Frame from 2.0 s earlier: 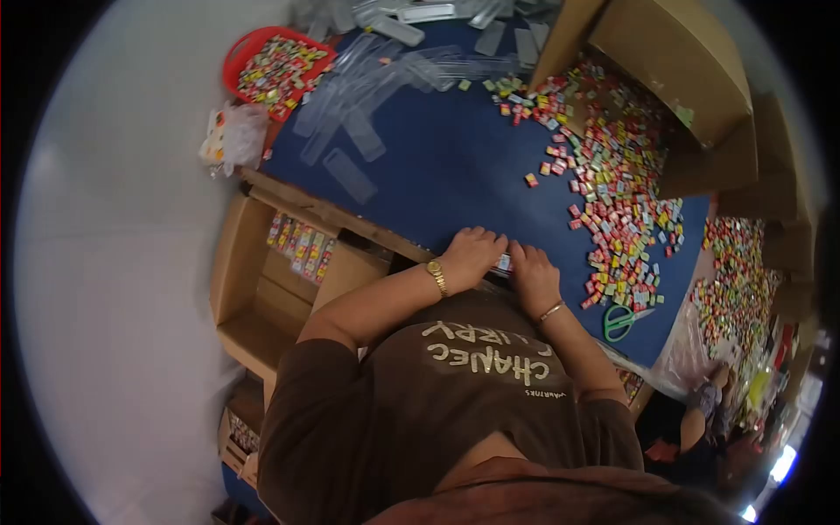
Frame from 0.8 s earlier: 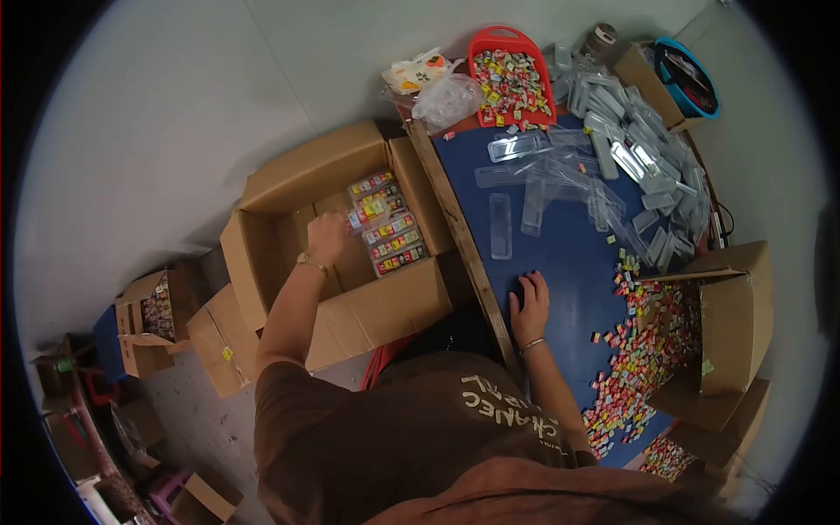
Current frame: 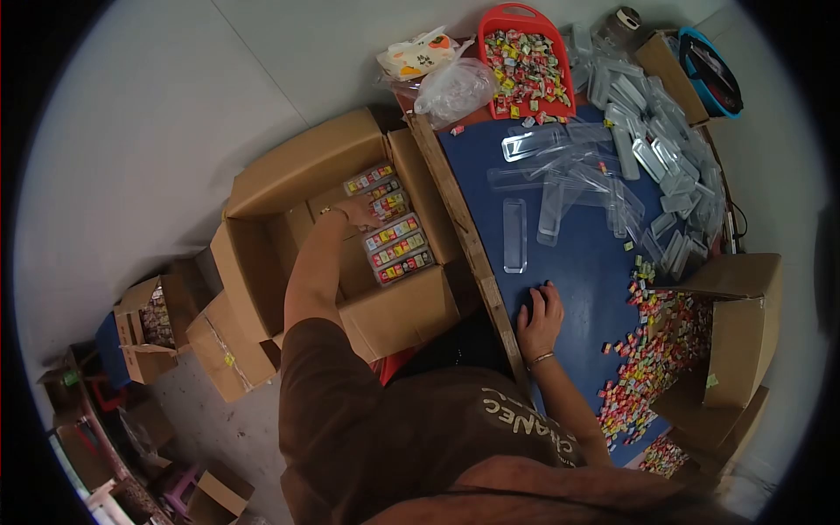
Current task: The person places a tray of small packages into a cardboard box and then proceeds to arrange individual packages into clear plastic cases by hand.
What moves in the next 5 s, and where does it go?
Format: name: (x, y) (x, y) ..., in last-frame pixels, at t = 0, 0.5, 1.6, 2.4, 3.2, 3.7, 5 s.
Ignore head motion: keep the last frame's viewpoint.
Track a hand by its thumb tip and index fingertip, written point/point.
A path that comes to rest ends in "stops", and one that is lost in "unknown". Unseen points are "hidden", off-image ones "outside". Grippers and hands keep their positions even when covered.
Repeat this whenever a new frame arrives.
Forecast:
clear plastic tray: (514, 235) (514, 235) (514, 235) (553, 342) (546, 384) stops
left hand: (382, 228)/(371, 205) (391, 212)/(386, 207) (399, 197)/(387, 192) (556, 350)/(569, 346) (562, 369)/(577, 364) (592, 336)/(602, 335) (584, 355)/(594, 352)

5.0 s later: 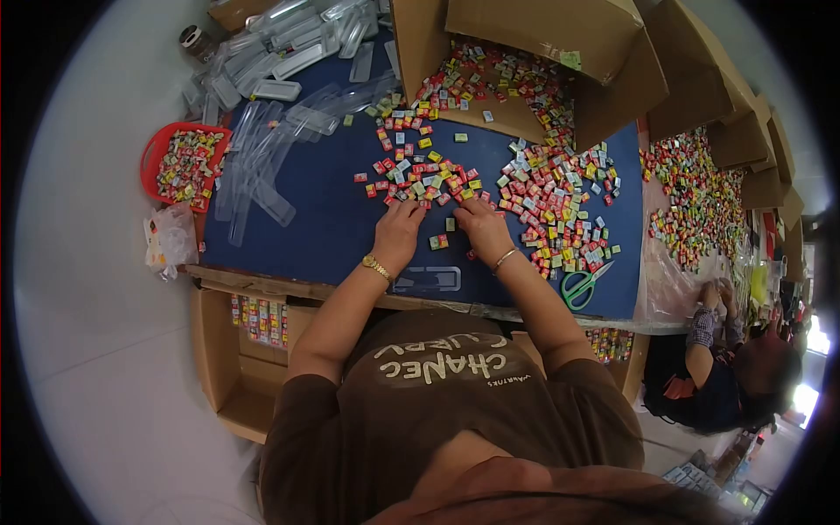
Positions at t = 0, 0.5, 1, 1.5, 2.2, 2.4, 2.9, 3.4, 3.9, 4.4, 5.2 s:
row of small colorful packages: (440, 241) (433, 243) (446, 245) (448, 242) (442, 241) (438, 241) (444, 244) (453, 243) (456, 243) (454, 244) (422, 279)
left hand: (420, 222)/(422, 210) (428, 256)/(423, 235) (444, 254)/(445, 237) (445, 255)/(447, 240) (433, 250)/(436, 230) (420, 255)/(426, 229) (434, 255)/(440, 234) (443, 256)/(446, 237) (441, 258)/(444, 234) (443, 257)/(445, 239) (401, 285)/(405, 275)
right hand: (461, 224)/(457, 213) (456, 234)/(448, 218) (465, 240)/(458, 227) (460, 237)/(455, 226) (460, 239)/(452, 227) (464, 247)/(462, 233) (468, 263)/(470, 245) (498, 229)/(495, 218) (474, 244)/(479, 230) (468, 251)/(464, 234) (450, 286)/(449, 276)

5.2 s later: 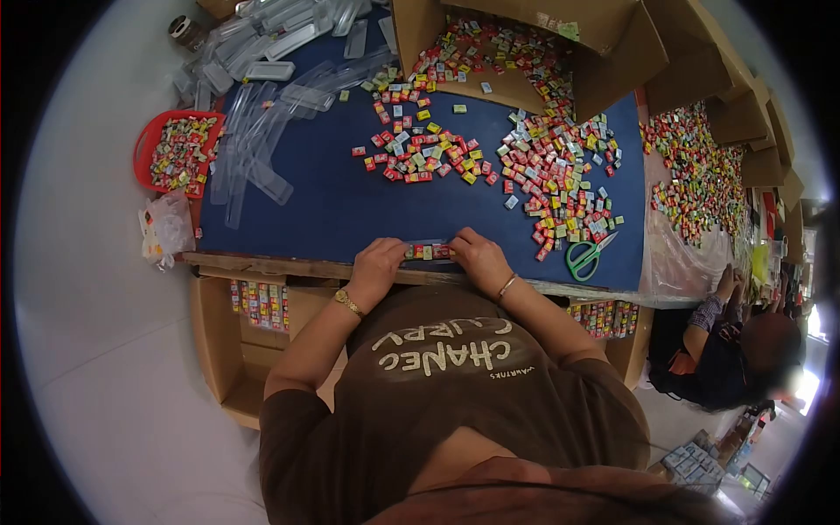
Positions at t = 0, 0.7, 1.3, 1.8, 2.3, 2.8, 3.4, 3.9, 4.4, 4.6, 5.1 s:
clear plastic tray: (269, 181) (269, 181) (278, 183) (406, 219) (430, 230) stops
left hand: (404, 259)/(407, 247) (395, 253)/(393, 246) (295, 194)/(275, 198) (385, 248)/(385, 216) (395, 192)/(394, 175) (402, 183)/(397, 166) (393, 195)/(385, 186) (383, 180)/(387, 170) (372, 193)/(367, 183) (387, 208)/(375, 195) (406, 212)/(398, 185)
right hand: (454, 257)/(453, 247) (443, 256)/(437, 239) (449, 242)/(446, 227) (426, 176)/(417, 165) (433, 184)/(426, 175) (425, 191)/(426, 178) (413, 183)/(415, 174) (428, 191)/(427, 183) (432, 168)/(430, 159) (409, 200)/(410, 188) (420, 210)/(413, 189)

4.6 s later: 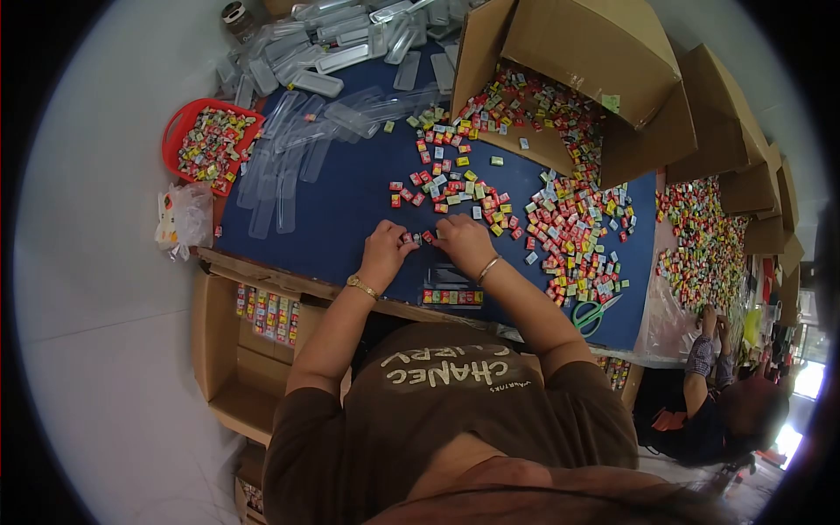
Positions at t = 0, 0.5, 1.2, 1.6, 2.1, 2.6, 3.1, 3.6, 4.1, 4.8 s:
clear plastic tray: (454, 277) (454, 277) (454, 277) (454, 277) (454, 277) (454, 277) (460, 275) (469, 267) (462, 284) (455, 298)
row of small colorful packages: (424, 238) (436, 242) (446, 240) (435, 241) (436, 241) (430, 243) (460, 275) (469, 267) (462, 284) (455, 299)
left hand: (416, 246)/(406, 232) (434, 254)/(430, 226) (447, 249)/(448, 234) (423, 253)/(422, 226) (412, 254)/(416, 231) (416, 253)/(420, 234) (437, 283)/(443, 268) (446, 275)/(444, 267) (435, 294)/(443, 271) (293, 221)/(283, 219)
right hand: (439, 243)/(441, 231) (447, 253)/(444, 233) (480, 225)/(476, 215) (461, 242)/(455, 229) (462, 252)/(459, 234) (449, 250)/(443, 233) (481, 282)/(479, 268) (495, 266)/(498, 262) (490, 295)/(493, 281) (500, 270)/(505, 266)

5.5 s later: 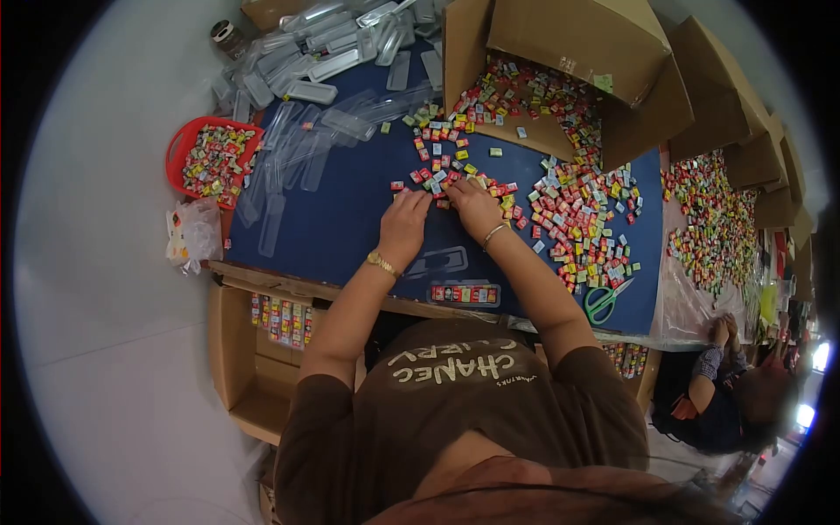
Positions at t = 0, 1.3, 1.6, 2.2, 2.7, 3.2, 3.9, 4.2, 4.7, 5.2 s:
row of small colorful packages: hidden (426, 229) (436, 225) (437, 222) (425, 228) (432, 224) (441, 220) stops
left hand: (426, 214)/(429, 199) (417, 239)/(416, 224) (429, 237)/(427, 219) (434, 234)/(430, 213) (412, 246)/(404, 221) (428, 242)/(420, 216) (442, 234)/(432, 211) (434, 237)/(428, 214) stops
right hand: (450, 203)/(446, 192) (462, 207)/(462, 196) (446, 215)/(450, 208) (429, 186)/(434, 179) (437, 217)/(433, 206) (438, 177)/(435, 170) (440, 200)/(432, 192) (459, 211)/(455, 201) (456, 227)/(447, 207) (469, 209)/(467, 198)

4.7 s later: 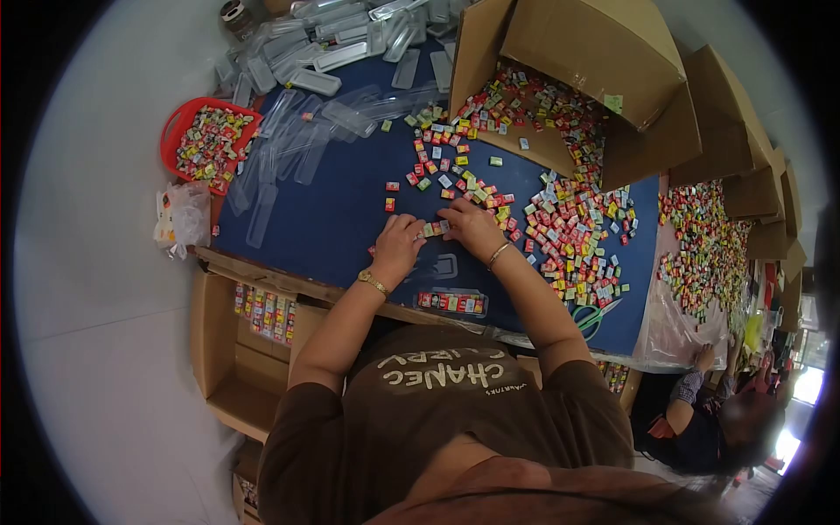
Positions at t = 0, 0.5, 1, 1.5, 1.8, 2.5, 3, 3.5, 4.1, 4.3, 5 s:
clear plastic tray: (428, 268) (428, 268) (428, 268) (418, 260) (413, 259) (425, 279) (451, 300) stops
clear plastic tray: (261, 217) (261, 217) (261, 217) (261, 217) (261, 217) (261, 217) (261, 217) (339, 221) (435, 262) stops
row of small colorful packages: (434, 228) (437, 229) (431, 245) (420, 262) (414, 261) (425, 279) (451, 301) stops
left hand: (422, 242)/(424, 222) (424, 244)/(425, 224) (417, 255)/(420, 239) (398, 275)/(400, 267) (396, 272)/(395, 269) (406, 289)/(405, 268) (405, 283)/(402, 261) (335, 235)/(325, 220) (428, 193)/(429, 181) (426, 217)/(424, 207) (412, 221)/(408, 208)
right hand: (449, 233)/(442, 213) (464, 217)/(463, 205) (453, 252)/(448, 237) (450, 266)/(449, 257) (442, 263)/(441, 261) (452, 287)/(450, 275) (478, 301)/(481, 289) (483, 266)/(486, 260) (456, 197)/(454, 185) (445, 224)/(445, 209) (453, 226)/(454, 216)

